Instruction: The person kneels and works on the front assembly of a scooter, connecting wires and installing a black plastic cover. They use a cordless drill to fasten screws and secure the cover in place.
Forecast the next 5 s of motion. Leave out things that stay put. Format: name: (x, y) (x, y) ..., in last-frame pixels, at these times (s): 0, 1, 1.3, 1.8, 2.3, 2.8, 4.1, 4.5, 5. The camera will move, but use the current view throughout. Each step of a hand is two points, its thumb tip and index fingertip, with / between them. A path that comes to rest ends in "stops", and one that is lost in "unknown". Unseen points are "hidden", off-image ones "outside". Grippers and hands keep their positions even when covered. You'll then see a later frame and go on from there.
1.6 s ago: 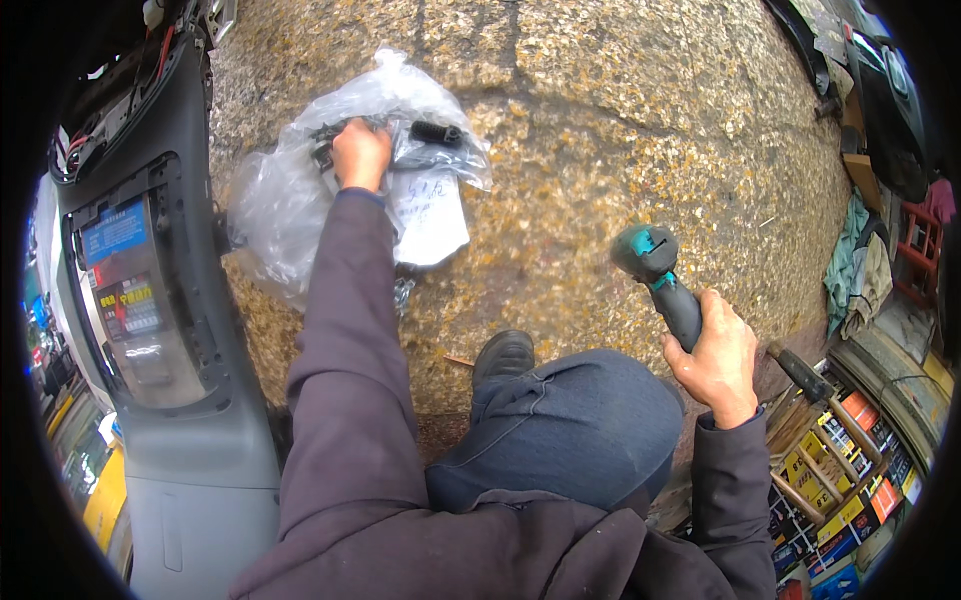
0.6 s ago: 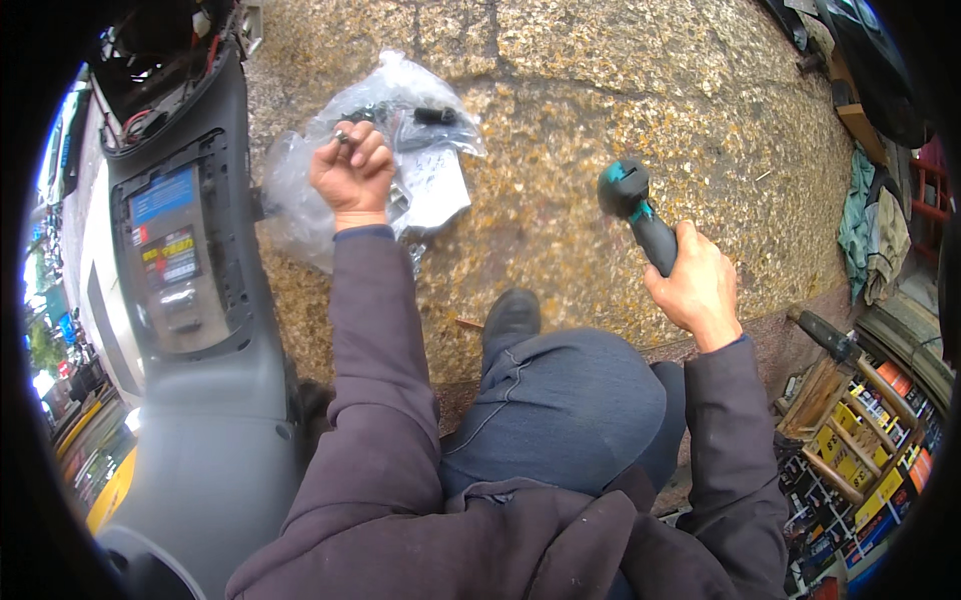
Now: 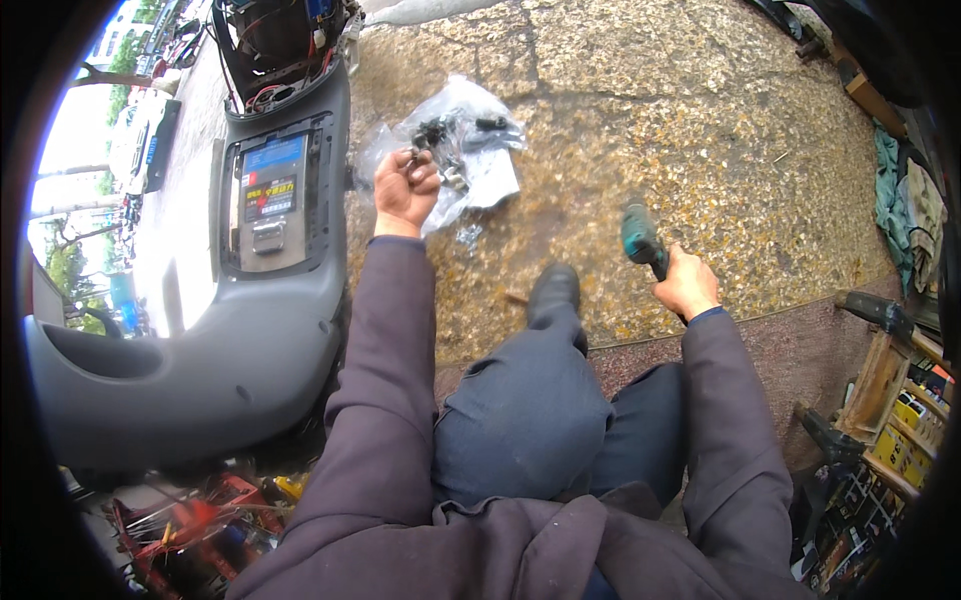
green and black cordless drill: (641, 237) (556, 303) (645, 466) (448, 536) (327, 522) (419, 569) outside outside outside
small silver screw: (411, 156) (344, 396) (297, 474) (210, 501) (194, 502) (184, 522) (112, 490) hidden hidden
left hand: (407, 153)/(408, 153) (332, 390)/(342, 396) (301, 477)/(293, 472) (241, 524)/(226, 511) (205, 505)/(188, 504) (178, 520)/(186, 517) unknown
right hand: (667, 281)/(675, 263) (527, 364)/(530, 318) (596, 515)/(590, 449) (475, 551)/(415, 516) (384, 550)/(336, 505) (431, 565)/(388, 519) outside outside outside

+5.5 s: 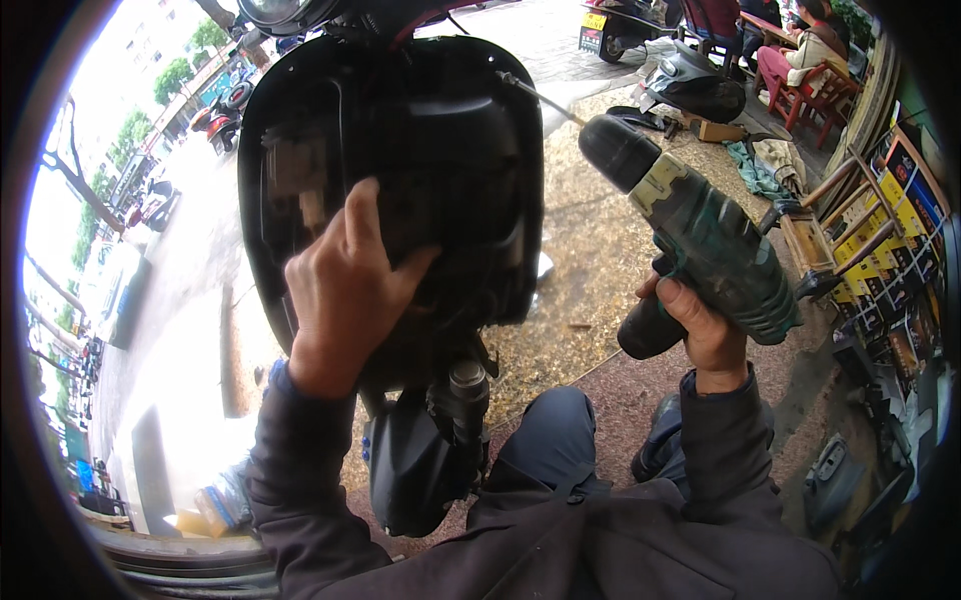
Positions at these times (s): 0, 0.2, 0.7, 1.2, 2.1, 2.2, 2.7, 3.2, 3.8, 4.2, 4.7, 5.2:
green and black cordless drill: (697, 229) (697, 229) (689, 231) (685, 227) (634, 145) (632, 143) (621, 114) (627, 100) (641, 122) (653, 129) (633, 123) (621, 122)
left hand: (419, 251)/(374, 184) (418, 252)/(370, 181) (385, 209)/(338, 176) (374, 124)/(328, 139) (374, 123)/(331, 139) (375, 123)/(331, 137) (379, 121)/(339, 136) (379, 119)/(342, 134) (388, 117)/(346, 125) (388, 112)/(359, 121) (376, 114)/(355, 118) (386, 112)/(352, 119)
right hand: (659, 293)/(660, 247) (657, 291)/(662, 241) (653, 292)/(655, 252) (644, 286)/(647, 250) (596, 207)/(590, 183) (594, 203)/(583, 181) (593, 172)/(589, 138) (601, 164)/(595, 127) (606, 182)/(610, 155) (623, 180)/(626, 158) (600, 196)/(605, 165) (587, 185)/(588, 154)

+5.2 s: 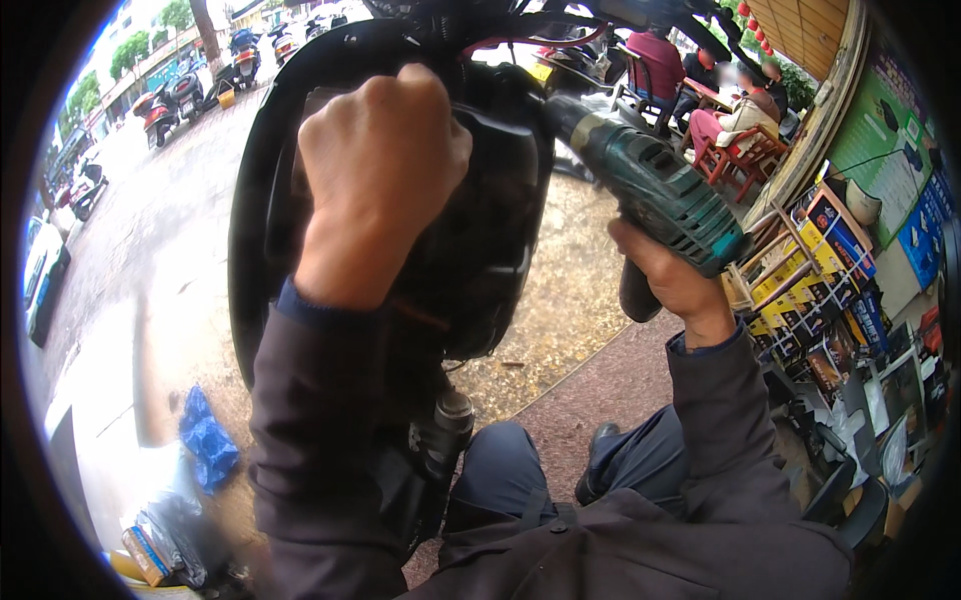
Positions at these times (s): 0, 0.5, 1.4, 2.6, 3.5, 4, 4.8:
green and black cordless drill: (649, 180) (654, 170) (653, 155) (673, 198) (668, 195) (668, 190) (656, 189)
right hand: (614, 227)/(614, 201) (622, 215)/(619, 188) (631, 199)/(634, 172) (639, 249)/(640, 229) (632, 241)/(632, 217) (633, 237)/(634, 214) (630, 234)/(628, 210)

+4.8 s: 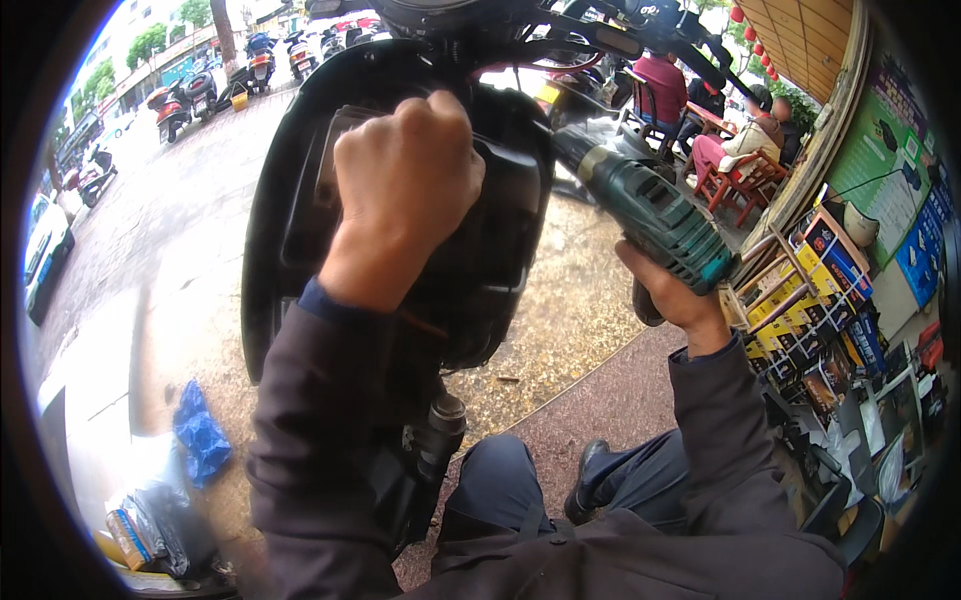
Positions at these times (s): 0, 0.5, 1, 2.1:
green and black cordless drill: (646, 207) (635, 210) (636, 198) (635, 189)
left hand: (452, 143)/(429, 137) (449, 133)/(416, 126) stops
right hand: (620, 248)/(619, 226) (607, 247)/(609, 227) (610, 239)/(609, 217) (623, 234)/(629, 178)

